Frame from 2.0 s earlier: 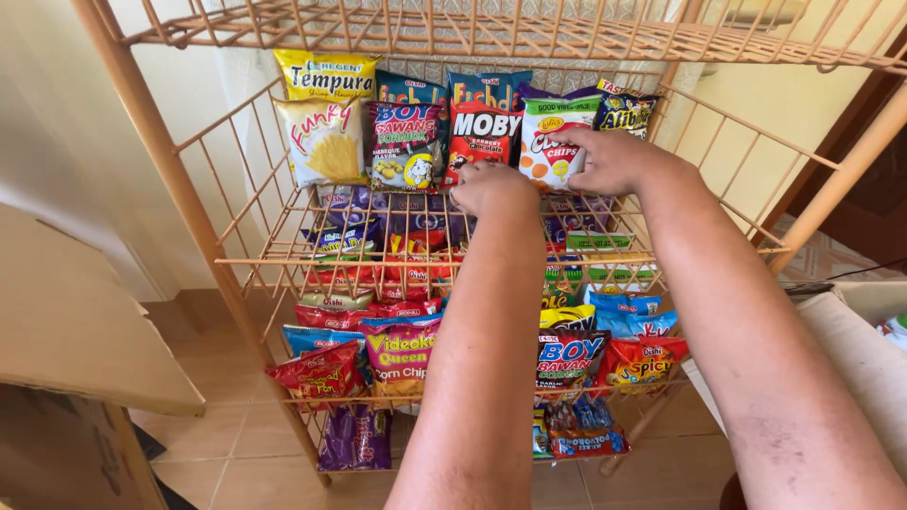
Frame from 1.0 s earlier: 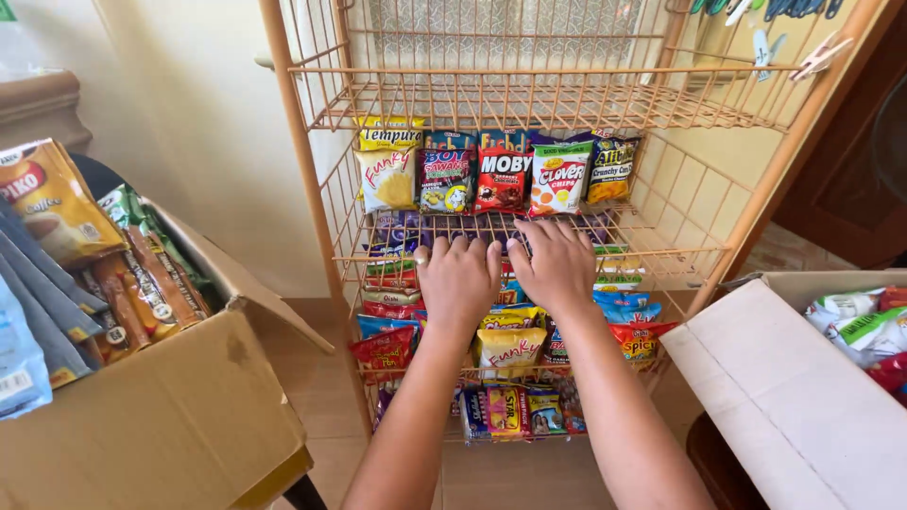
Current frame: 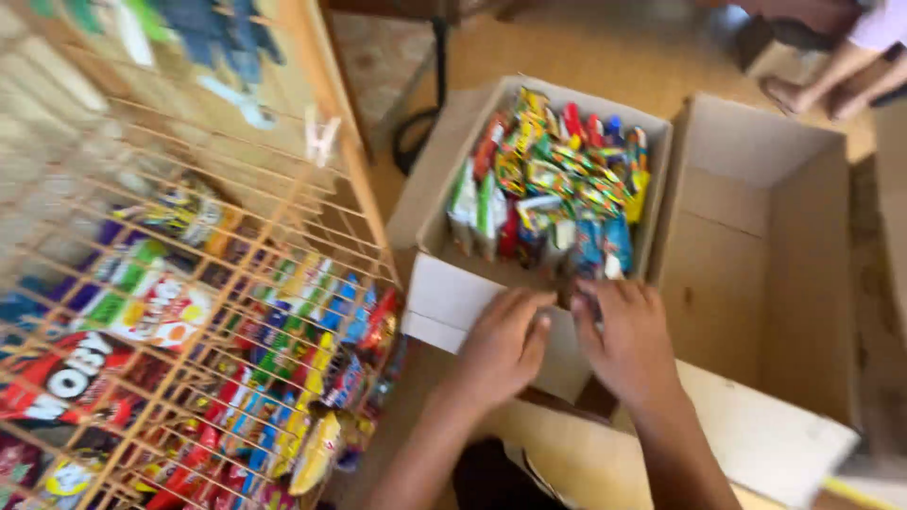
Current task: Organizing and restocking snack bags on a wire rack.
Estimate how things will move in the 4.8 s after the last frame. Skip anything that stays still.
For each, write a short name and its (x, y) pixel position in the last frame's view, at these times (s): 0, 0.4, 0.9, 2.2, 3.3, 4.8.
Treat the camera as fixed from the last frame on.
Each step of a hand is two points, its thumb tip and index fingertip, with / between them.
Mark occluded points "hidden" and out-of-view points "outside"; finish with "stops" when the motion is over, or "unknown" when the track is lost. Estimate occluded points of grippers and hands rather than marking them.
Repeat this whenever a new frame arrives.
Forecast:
purple Boy Bawang snack bag: hidden (587, 257) (518, 220) (172, 205) (182, 198) (171, 220)
red-and-white Clover Chips bag: (153, 300) (153, 300) (153, 300) (153, 300) (134, 276) (97, 299)
left hand: (542, 314)/(548, 289) (591, 275)/(565, 275) (513, 248)/(505, 259) (196, 247)/(180, 227) (174, 287)/(110, 251) (533, 279)/(555, 253)
right hand: (578, 305)/(583, 286) (606, 267)/(608, 261) (494, 307)/(522, 209) (198, 232)/(212, 187) (188, 244)/(152, 205) (568, 265)/(582, 277)

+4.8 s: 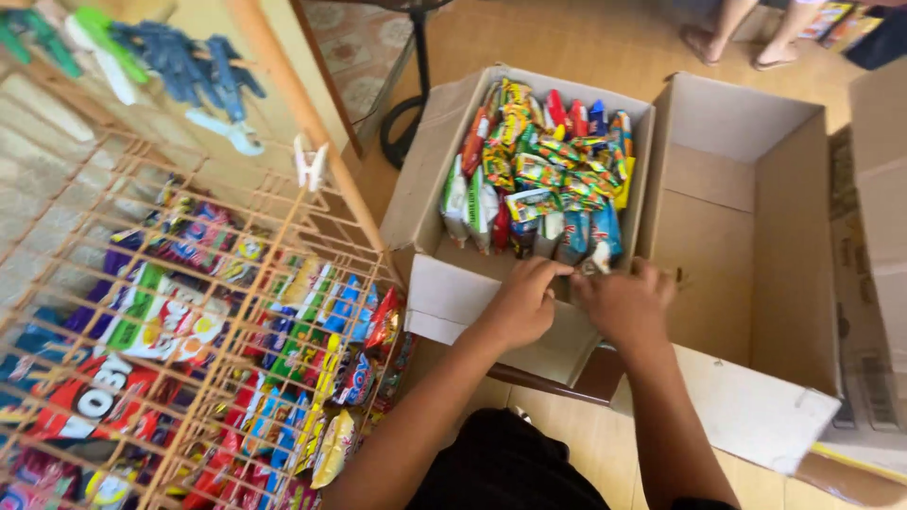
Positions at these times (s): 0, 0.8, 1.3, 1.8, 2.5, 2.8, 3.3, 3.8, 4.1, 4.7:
orange-and-white Clover Chips bag: (598, 259) outside outside outside outside outside outside outside outside outside
left hand: (546, 298)/(566, 274) outside/(286, 509) outside outside outside outside outside outside outside outside
right hand: (576, 280)/(589, 288) (391, 456)/(378, 421) outside outside outside outside outside outside outside outside

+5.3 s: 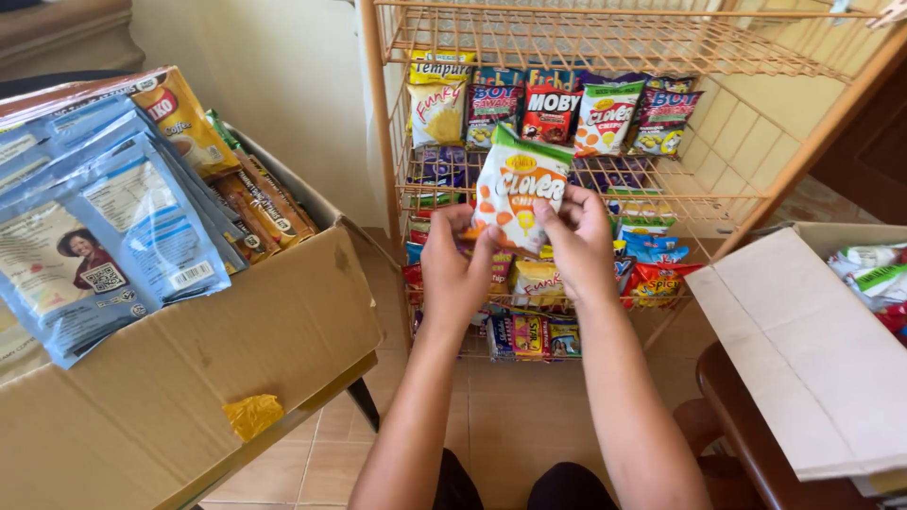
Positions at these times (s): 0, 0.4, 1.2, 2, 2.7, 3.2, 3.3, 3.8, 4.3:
orange-and-white Clover Chips bag: (519, 190) (470, 113) (436, 119) (424, 123) (422, 120) (422, 115) (422, 115) (422, 115) hidden
left hand: (492, 227)/(468, 212) (445, 159)/(436, 140) (449, 167)/(417, 149) (447, 172)/(419, 149) (449, 166)/(420, 153) (446, 146)/(442, 145) (448, 146)/(446, 145) (649, 309)/(657, 278) outside
right hand: (544, 203)/(558, 190) (485, 144)/(498, 127) (449, 143)/(455, 134) (437, 142)/(429, 118) (437, 143)/(424, 118) (469, 123)/(468, 117) (494, 155)/(496, 148) (661, 316)/(666, 284) outside

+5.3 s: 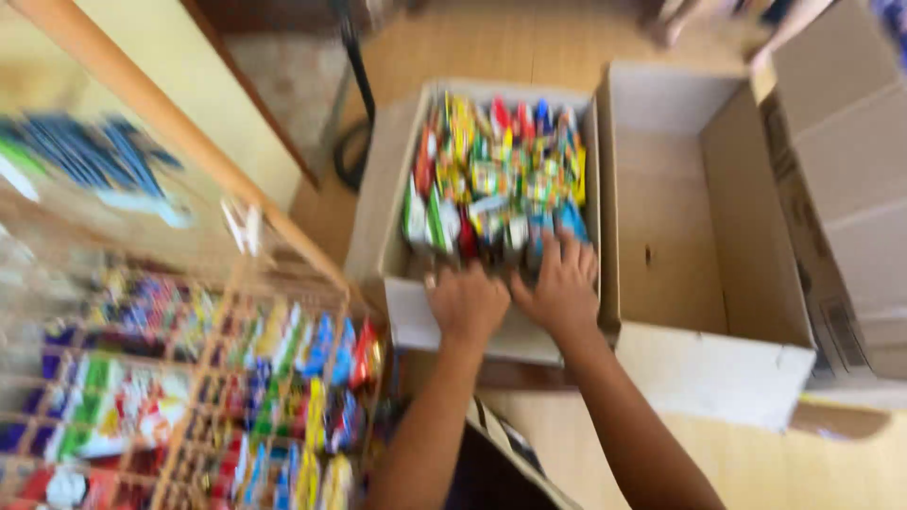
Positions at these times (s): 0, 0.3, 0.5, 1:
strip of yellow-green snack packets: (507, 173) (488, 165) (490, 149) (506, 158)
left hand: (492, 277)/(478, 270) (472, 176)/(432, 168) (454, 172)/(431, 163) (420, 224)/(389, 196)
right hand: (512, 275)/(548, 228) (508, 201)/(550, 110) (507, 189)/(524, 116) (590, 105)/(594, 48)

